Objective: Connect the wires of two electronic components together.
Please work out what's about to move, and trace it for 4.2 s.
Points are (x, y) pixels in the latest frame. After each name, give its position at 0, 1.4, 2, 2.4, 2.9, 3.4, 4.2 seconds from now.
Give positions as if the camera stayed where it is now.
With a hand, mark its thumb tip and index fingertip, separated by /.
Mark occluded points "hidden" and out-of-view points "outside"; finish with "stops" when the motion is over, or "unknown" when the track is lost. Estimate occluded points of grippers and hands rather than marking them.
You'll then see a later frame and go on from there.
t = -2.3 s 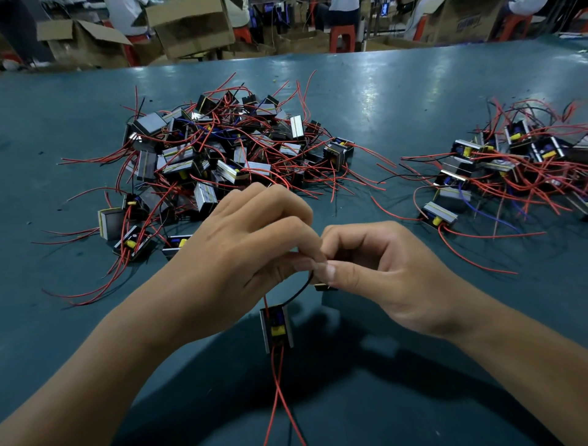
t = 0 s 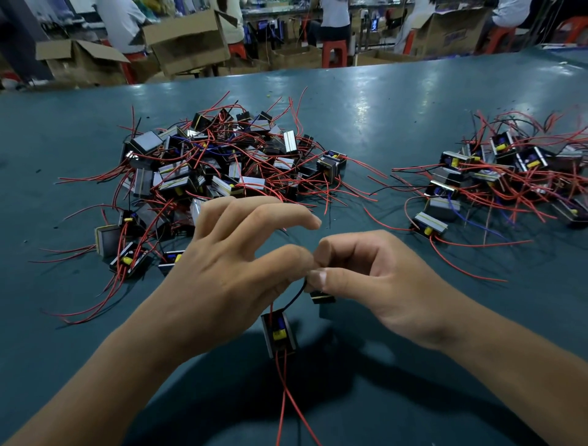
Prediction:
black and silver module with red wires: (278, 333) (283, 322) (281, 323) (281, 324) (281, 317) (281, 320) (311, 296)
black and silver module with red wires: (322, 296) hidden (338, 286) (340, 285) (351, 278) (349, 291) (329, 288)
left hand: (306, 255)/(308, 257) (306, 255)/(302, 257) (296, 250)/(286, 254) (294, 257)/(290, 269) (296, 242)/(277, 249) (309, 272)/(298, 279) (308, 300)/(299, 266)
right hand: (307, 277)/(313, 289) (318, 249)/(314, 255) (314, 257)/(321, 271) (316, 260)/(320, 265) (350, 227)/(348, 225) (338, 282)/(348, 285) (309, 280)/(338, 277)

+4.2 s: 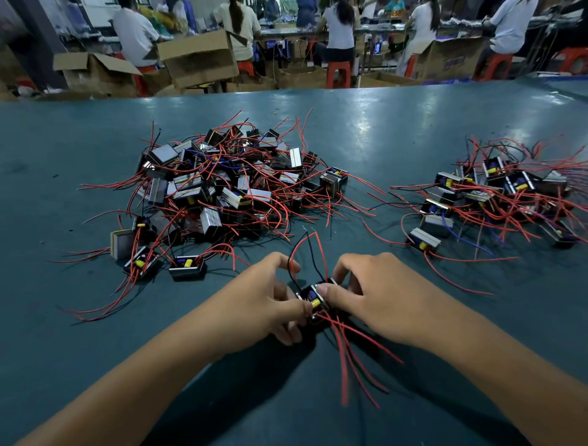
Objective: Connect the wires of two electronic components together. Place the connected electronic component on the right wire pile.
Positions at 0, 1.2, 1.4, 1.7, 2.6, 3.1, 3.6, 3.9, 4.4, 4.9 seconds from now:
black and silver module with red wires: (311, 301) (496, 162) (488, 166) (488, 167) stops
black and silver module with red wires: (328, 294) hidden hidden hidden (505, 167) stops
black and silver module with red wires: (332, 182) (332, 182) (332, 182) (332, 182) (347, 156) (323, 246) (313, 265) (312, 267) (306, 273) (305, 287)
left hand: (308, 305)/(301, 274) (302, 291)/(323, 280) (297, 287)/(319, 276) (303, 295)/(320, 287) (310, 298)/(288, 297) (306, 252)/(310, 261) (297, 270)/(317, 264) (311, 264)/(319, 271) (308, 259)/(310, 277) (305, 274)/(314, 293)
right hand: (310, 286)/(337, 285) (476, 181)/(525, 164) (467, 181)/(522, 163) (410, 136)/(448, 132) (343, 155)/(361, 160) (337, 232)/(336, 245) (325, 251)/(321, 260) (321, 254)/(320, 263) (316, 261)/(314, 264) (311, 293)/(308, 278)

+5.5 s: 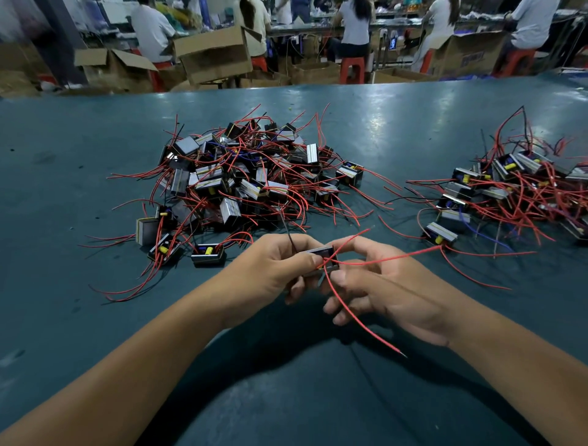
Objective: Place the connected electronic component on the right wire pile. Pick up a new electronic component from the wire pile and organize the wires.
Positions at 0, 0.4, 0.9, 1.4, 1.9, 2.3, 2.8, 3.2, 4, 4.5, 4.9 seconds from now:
black and silver module with red wires: (321, 258) (324, 264) (323, 273) (330, 272) (340, 275) (340, 283) (336, 286) (351, 280) (360, 278) (353, 282) (353, 282)
left hand: (324, 259)/(329, 267) (319, 262)/(337, 267) (315, 298)/(342, 279) (326, 283)/(329, 279) (324, 284)/(331, 278) (346, 254)/(337, 246) (319, 234)/(317, 239) (299, 227)/(293, 238) (300, 263)/(301, 255) (300, 257)/(297, 241) (180, 169)/(185, 167)
right hand: (328, 282)/(319, 256) (317, 286)/(322, 236) (325, 297)/(315, 266) (355, 274)/(342, 251) (340, 277)/(342, 276) (331, 281)/(340, 295) (330, 289)/(337, 300) (346, 280)/(348, 286) (352, 278)/(348, 281) (323, 271)/(320, 244) (326, 286)/(325, 271)

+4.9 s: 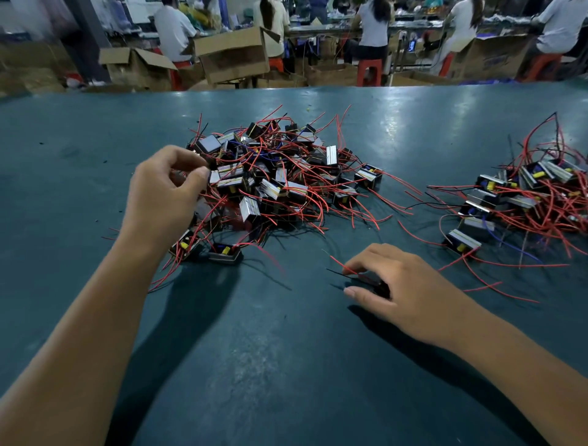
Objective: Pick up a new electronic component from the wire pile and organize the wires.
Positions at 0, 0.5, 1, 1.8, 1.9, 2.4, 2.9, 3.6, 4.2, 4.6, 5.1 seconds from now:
black and silver module with red wires: (375, 285) (375, 285) (375, 285) (375, 285) (375, 285) (375, 285) (375, 285) (375, 285) (375, 285) (388, 291) (391, 286)
black and silver module with red wires: (224, 254) (224, 254) (240, 253) (346, 245) (346, 247) (341, 255) (337, 261) (314, 312) (310, 314) (300, 298) (299, 297)
left hand: (205, 167)/(210, 164) (238, 258)/(242, 239) (256, 265)/(249, 248) (331, 254)/(341, 231) (336, 258)/(343, 227) (330, 269)/(337, 242) (318, 276)/(325, 247) (317, 277)/(321, 271) (323, 297)/(327, 301) (305, 281)/(307, 278) (317, 264)/(312, 259)
right hand: (344, 289)/(343, 273) (346, 287)/(348, 278) (347, 286)/(349, 275) (356, 256)/(349, 244) (351, 257)/(349, 249) (357, 261)/(350, 262) (352, 260)/(354, 263) (363, 319)/(350, 244) (388, 255)/(377, 219) (373, 281)/(376, 281) (380, 271)/(382, 271)

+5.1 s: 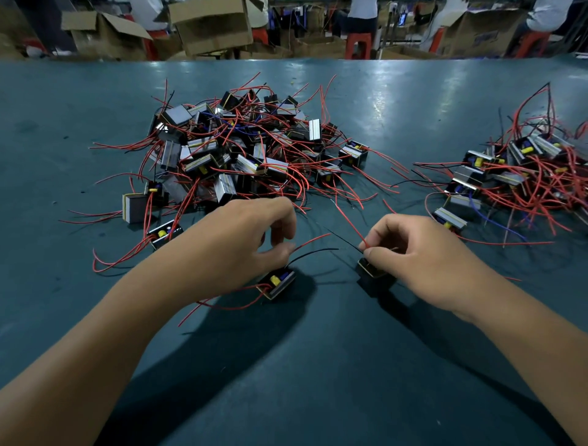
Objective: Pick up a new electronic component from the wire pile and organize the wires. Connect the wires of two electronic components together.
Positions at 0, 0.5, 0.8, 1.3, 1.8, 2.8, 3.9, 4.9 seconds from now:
black and silver module with red wires: (373, 268) (368, 268) (356, 276) (351, 283) (377, 272) (394, 289) (403, 276) (396, 281)
black and silver module with red wires: (277, 281) (277, 281) (277, 281) hidden hidden hidden (297, 270) hidden
left hand: (296, 245)/(290, 241) (266, 204)/(272, 211) (293, 210)/(292, 210) (328, 250)/(328, 238) (341, 282)/(337, 283) (364, 263)/(357, 265) (336, 281)/(334, 270) (324, 246)/(321, 250)
right hand: (363, 252)/(366, 251) (360, 254)/(368, 253) (350, 262)/(359, 259) (346, 272)/(352, 268) (359, 252)/(370, 252) (379, 269)/(387, 266) (355, 279)/(347, 269) (354, 245)/(354, 248)

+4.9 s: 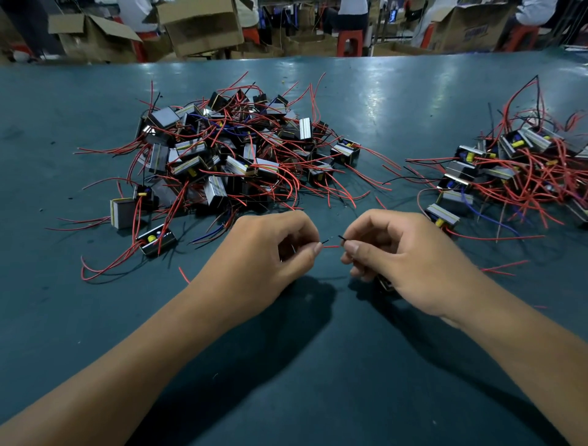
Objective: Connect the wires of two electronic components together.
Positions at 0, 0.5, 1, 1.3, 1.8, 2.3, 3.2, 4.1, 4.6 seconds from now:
black and silver module with red wires: (387, 281) (373, 284) hidden hidden hidden hidden hidden hidden hidden
black and silver module with red wires: hidden hidden hidden hidden (292, 281) hidden hidden (284, 277) (277, 278)
left hand: (315, 246)/(312, 251) (316, 245)/(313, 251) (318, 244)/(315, 252) (322, 247)/(320, 253) (327, 238)/(316, 245) (331, 243)/(313, 254) (328, 236)/(315, 253) (316, 235)/(313, 245) unknown
right hand: (346, 244)/(346, 248) (334, 242)/(334, 243) (330, 240)/(328, 243) (326, 238)/(328, 246) (324, 250)/(325, 255) (319, 266)/(323, 270) (320, 258)/(315, 256) (318, 258)/(325, 262) (312, 273)/(321, 274)

